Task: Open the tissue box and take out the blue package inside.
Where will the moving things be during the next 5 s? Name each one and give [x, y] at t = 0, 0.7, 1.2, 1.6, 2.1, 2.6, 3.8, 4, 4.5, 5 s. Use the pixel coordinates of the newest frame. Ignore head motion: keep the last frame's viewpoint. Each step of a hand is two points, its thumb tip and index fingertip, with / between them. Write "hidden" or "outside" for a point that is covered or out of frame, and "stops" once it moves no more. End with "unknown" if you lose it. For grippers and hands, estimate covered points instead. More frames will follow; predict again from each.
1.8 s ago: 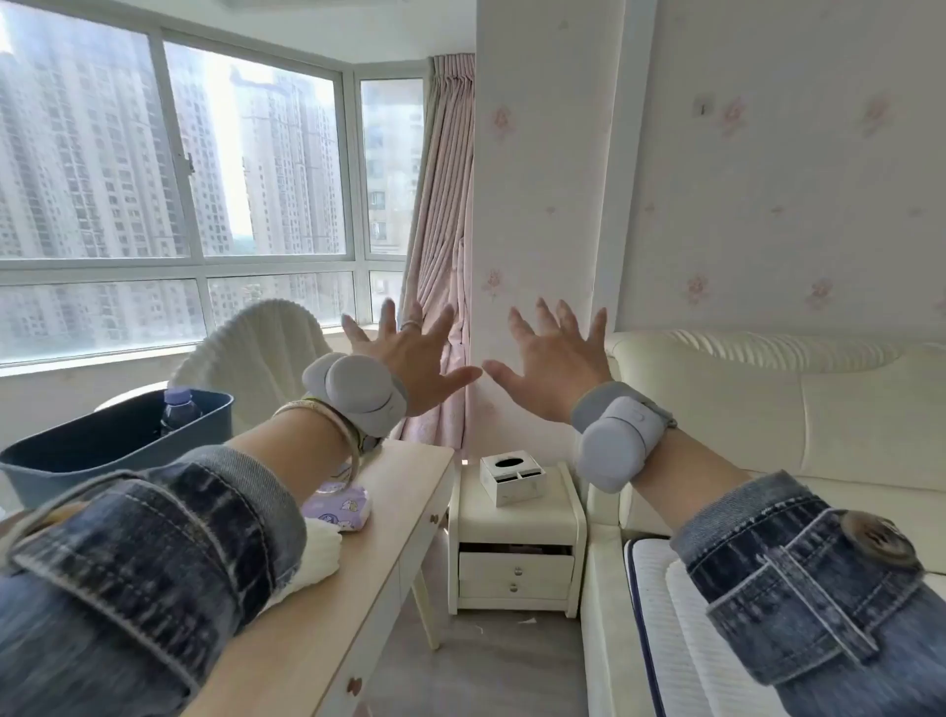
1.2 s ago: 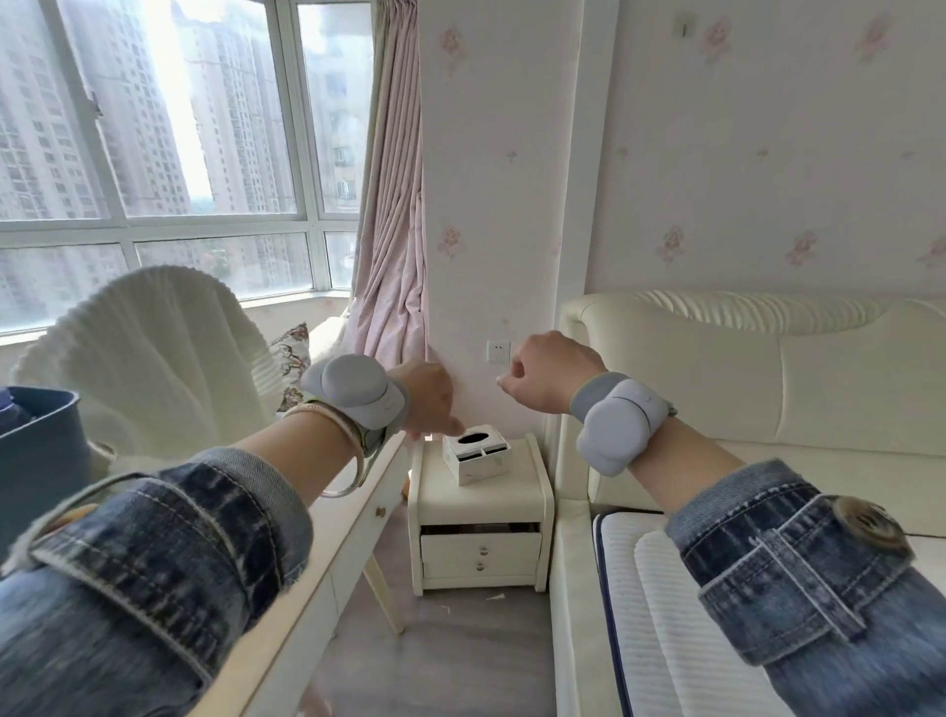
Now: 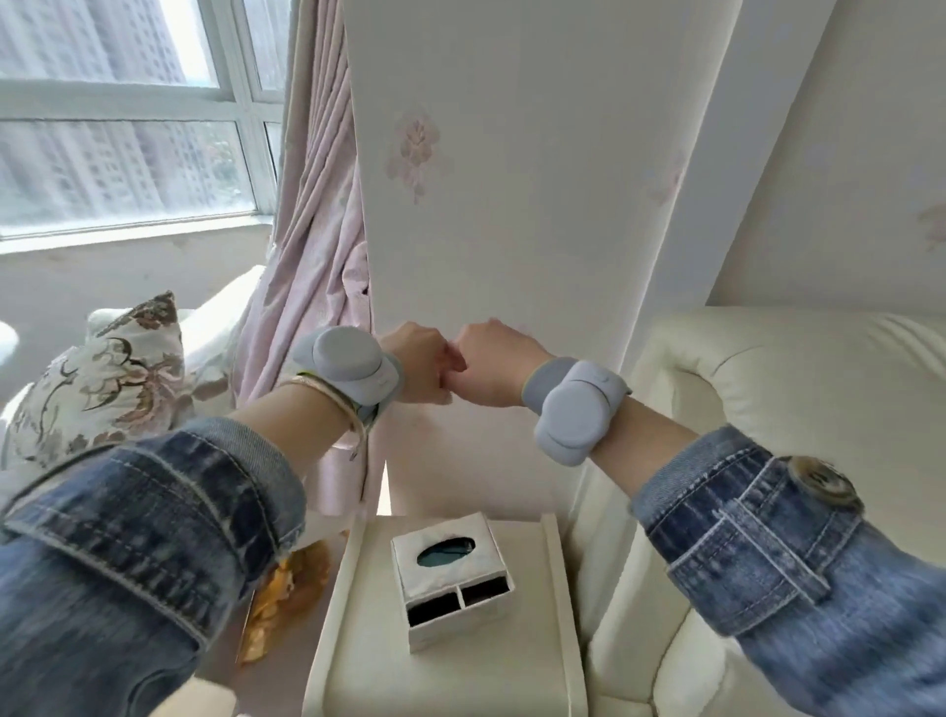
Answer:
white tissue box with hinged lid: [451, 579] [451, 579] [451, 579] [451, 579] [451, 579] [456, 593] [448, 596] [444, 599] [447, 615] [460, 611]
left hand: [457, 384]/[456, 368] [438, 435]/[431, 436] [460, 522]/[446, 518] [450, 589]/[431, 587] [453, 566]/[441, 573] [459, 586]/[447, 576] [440, 588]/[433, 567] [427, 597]/[413, 581] [427, 604]/[425, 584] [430, 610]/[432, 600]
right hand: [447, 363]/[463, 385] [431, 420]/[444, 426] [445, 513]/[459, 519] [436, 584]/[436, 578] [447, 569]/[464, 573] [457, 575]/[463, 576] [466, 565]/[449, 558] [452, 606]/[436, 583] [451, 596]/[432, 601] [445, 645]/[459, 622]

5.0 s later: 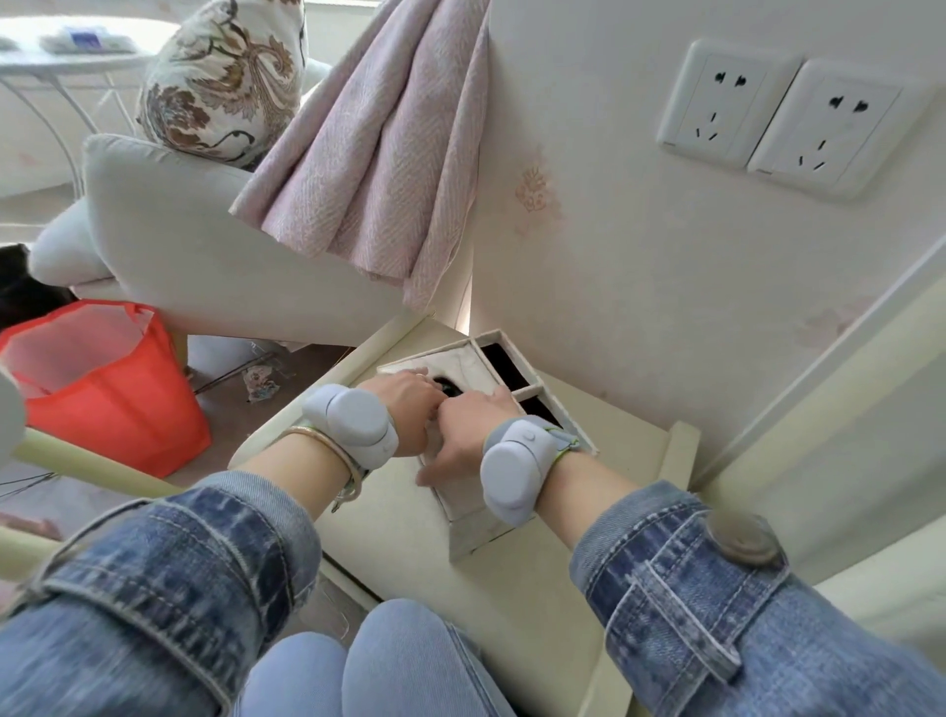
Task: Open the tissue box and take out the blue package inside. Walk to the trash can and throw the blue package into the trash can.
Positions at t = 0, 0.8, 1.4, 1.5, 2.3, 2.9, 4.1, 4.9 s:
white tissue box with hinged lid: [473, 451] [473, 456] [473, 426] stops
blue plastic package: [472, 375] [472, 375] [472, 375] [472, 375] [473, 454] [478, 426] [318, 308] hidden
left hand: [425, 422]/[441, 418] [438, 447]/[436, 431] [408, 360]/[392, 342] [404, 358]/[383, 355] [458, 463]/[454, 420] [470, 460]/[460, 388] [331, 336]/[322, 319] unknown
right hand: [420, 476]/[451, 451] [524, 443]/[528, 432] [538, 371]/[552, 391] [543, 369]/[556, 397] [486, 475]/[490, 459] [501, 418]/[483, 426] [347, 305]/[342, 309] unknown

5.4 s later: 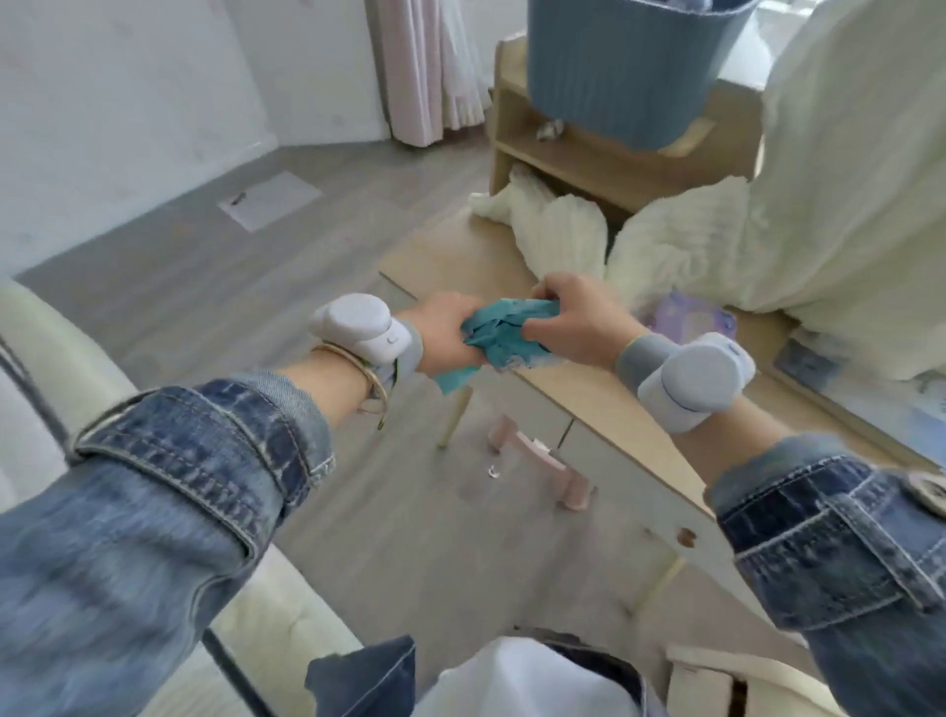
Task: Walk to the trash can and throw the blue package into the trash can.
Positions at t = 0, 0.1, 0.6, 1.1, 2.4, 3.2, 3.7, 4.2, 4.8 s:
blue plastic package: [506, 333] [459, 308] [288, 156] [227, 77] outside outside outside outside outside
left hand: [498, 353]/[494, 337] [448, 324]/[448, 312] [272, 161]/[276, 174] [214, 78]/[219, 88] outside outside outside outside outside
right hand: [524, 321]/[527, 315] [481, 291]/[480, 290] [305, 140]/[300, 146] [245, 73]/[246, 82] outside outside outside outside outside

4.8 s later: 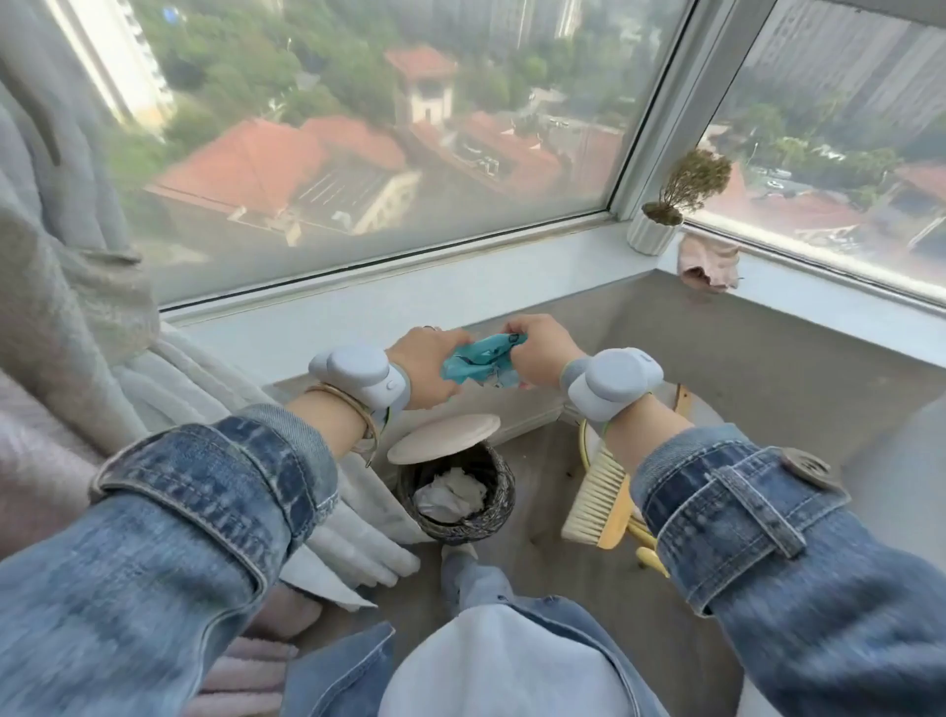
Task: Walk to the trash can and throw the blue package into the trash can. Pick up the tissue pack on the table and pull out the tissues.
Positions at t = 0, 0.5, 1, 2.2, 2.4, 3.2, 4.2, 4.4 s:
blue plastic package: [482, 359] [457, 465] [462, 495] hidden hidden hidden hidden hidden
left hand: [459, 381]/[475, 341] [440, 467]/[447, 454] [446, 507]/[433, 490] [527, 451]/[519, 439] [609, 474]/[599, 452] unknown
right hand: [527, 353]/[497, 350] [480, 457]/[474, 460] [482, 485]/[489, 485] [545, 433]/[535, 436] [635, 443]/[620, 447] unknown

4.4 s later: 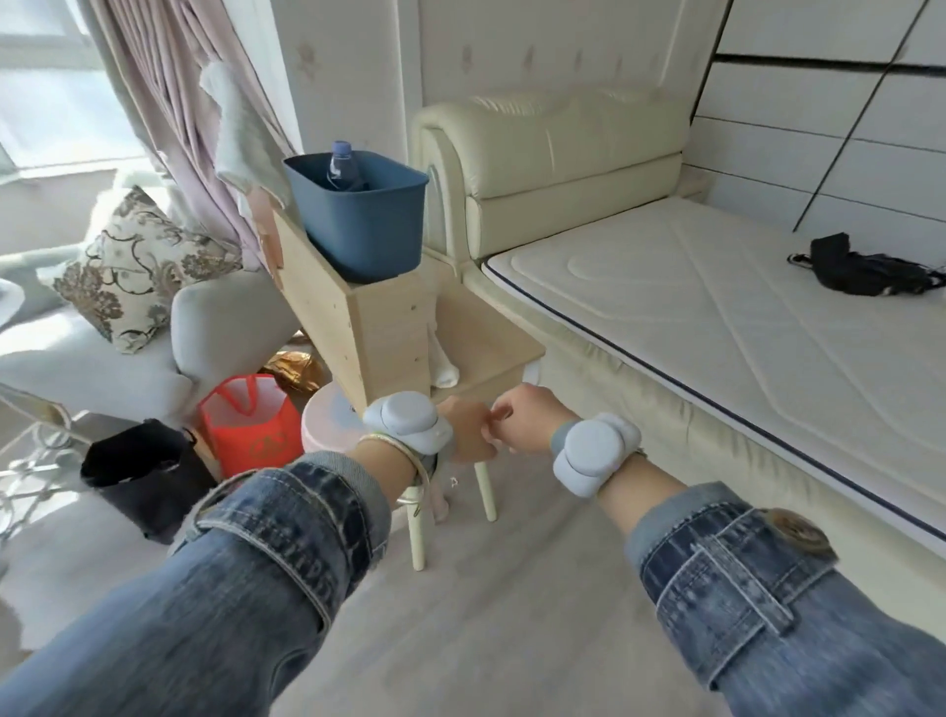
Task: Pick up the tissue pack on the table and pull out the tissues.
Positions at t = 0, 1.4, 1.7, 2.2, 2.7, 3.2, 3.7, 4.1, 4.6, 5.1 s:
purple tissue pack: hidden [383, 261] [383, 261] [383, 261] [383, 261] [382, 267] [382, 227] [422, 202] [425, 190] [395, 186]
left hand: [488, 445]/[478, 451] [552, 212]/[548, 214] [507, 194]/[499, 205] [420, 213]/[415, 224] [377, 244]/[384, 230] [375, 261]/[365, 272] [368, 232]/[368, 232] [404, 199]/[404, 202] [406, 191]/[409, 184] [385, 182]/[381, 188]
right hand: [485, 428]/[499, 442] [556, 205]/[555, 215] [506, 191]/[505, 201] [414, 213]/[413, 222] [373, 245]/[373, 253] [366, 265]/[359, 278] [357, 224]/[368, 222] [394, 204]/[404, 196] [401, 189]/[408, 186] [374, 189]/[379, 181]

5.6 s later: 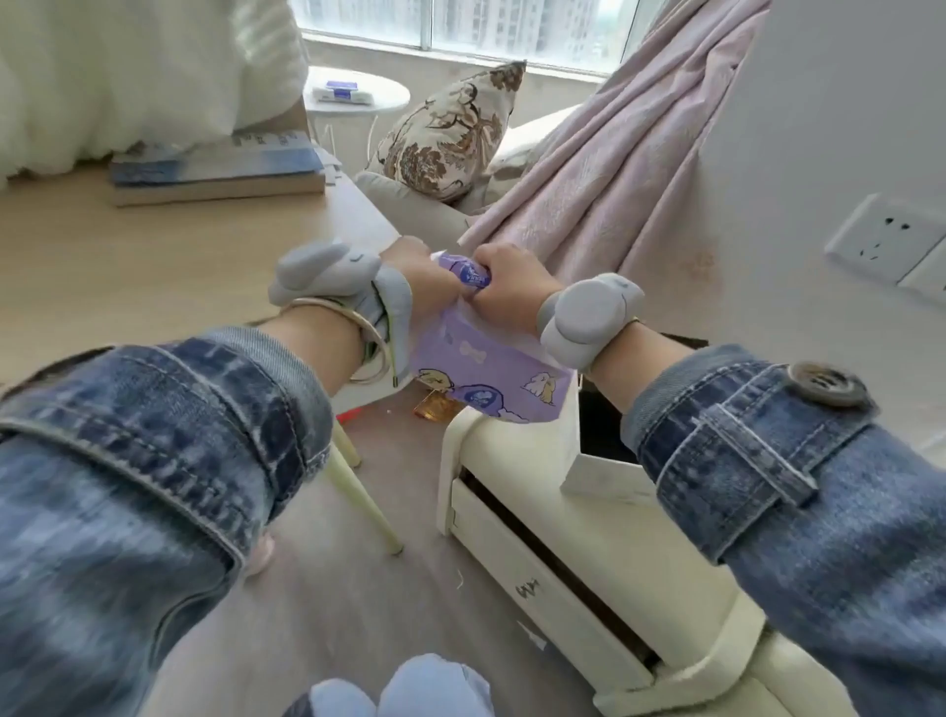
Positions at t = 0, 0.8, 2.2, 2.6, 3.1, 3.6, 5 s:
purple tissue pack: [480, 352] [615, 645] [566, 551] [550, 604] [530, 612] [522, 609] hidden
stack of white tissues: hidden hidden hidden [539, 521] [525, 498] [551, 483] [616, 426]
left hand: [462, 292]/[449, 294] [543, 482]/[539, 516] [540, 436]/[498, 458] [509, 443]/[489, 453] [512, 462]/[476, 454] [462, 464]/[467, 523] unknown
right hand: [461, 288]/[481, 295] [585, 542]/[588, 520] [544, 515]/[546, 460] [514, 569]/[508, 532] [496, 543]/[486, 526] [512, 500]/[516, 516] [630, 399]/[633, 398]

